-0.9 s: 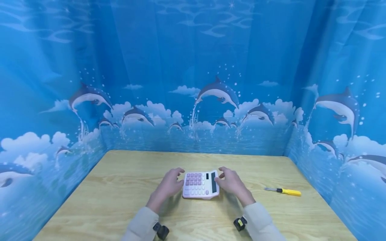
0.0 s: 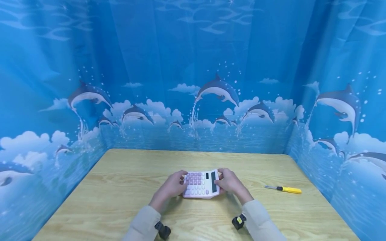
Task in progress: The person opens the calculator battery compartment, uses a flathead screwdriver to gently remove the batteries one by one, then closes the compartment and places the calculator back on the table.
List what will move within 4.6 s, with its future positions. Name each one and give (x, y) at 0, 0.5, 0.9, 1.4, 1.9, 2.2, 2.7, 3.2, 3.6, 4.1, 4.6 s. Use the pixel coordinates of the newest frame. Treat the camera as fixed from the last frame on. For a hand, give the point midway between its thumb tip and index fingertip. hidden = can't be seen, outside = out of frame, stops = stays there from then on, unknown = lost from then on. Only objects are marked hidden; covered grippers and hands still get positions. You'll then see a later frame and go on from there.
white and purple calculator: (201, 184) (200, 183) (200, 182) (201, 182) (201, 182) (201, 182) (201, 181) (200, 180) (199, 180) (197, 178) (197, 175)
right hand: (217, 177) (216, 175) (216, 174) (215, 174) (215, 173) (216, 173) (216, 174) (214, 173) (213, 171) (213, 168) (212, 167)

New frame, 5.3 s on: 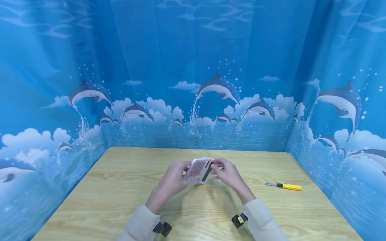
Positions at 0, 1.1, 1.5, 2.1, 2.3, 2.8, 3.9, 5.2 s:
white and purple calculator: (200, 171) (203, 172) (203, 177) (203, 180) (203, 181) (203, 183) (203, 187) (200, 191)
left hand: (191, 173) (198, 182) (198, 186) (200, 189) (202, 191) (202, 195) (201, 196) (187, 181)
right hand: (212, 165) (212, 163) (212, 168) (211, 172) (210, 173) (210, 175) (210, 176) (210, 181)

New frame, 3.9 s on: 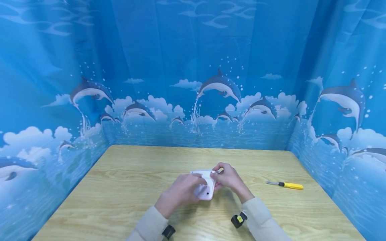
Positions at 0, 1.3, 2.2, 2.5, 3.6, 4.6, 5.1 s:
white and purple calculator: (204, 185) (201, 189) (199, 189) (199, 189) (200, 191) stops
white battery cover: (203, 176) (200, 181) stops
left hand: (202, 195) (188, 180) (190, 179) (190, 178) (189, 180) stops
right hand: (211, 175) (211, 179) (210, 180) (210, 179) (210, 180) stops

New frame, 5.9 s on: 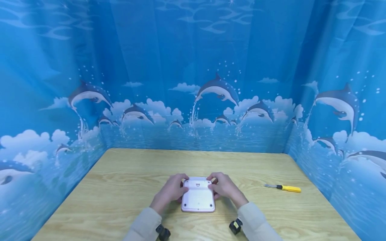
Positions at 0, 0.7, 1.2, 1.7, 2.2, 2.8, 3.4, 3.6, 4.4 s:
right hand: (208, 185) (208, 185) (208, 181) (205, 181) (204, 183) (203, 184) (200, 183) stops

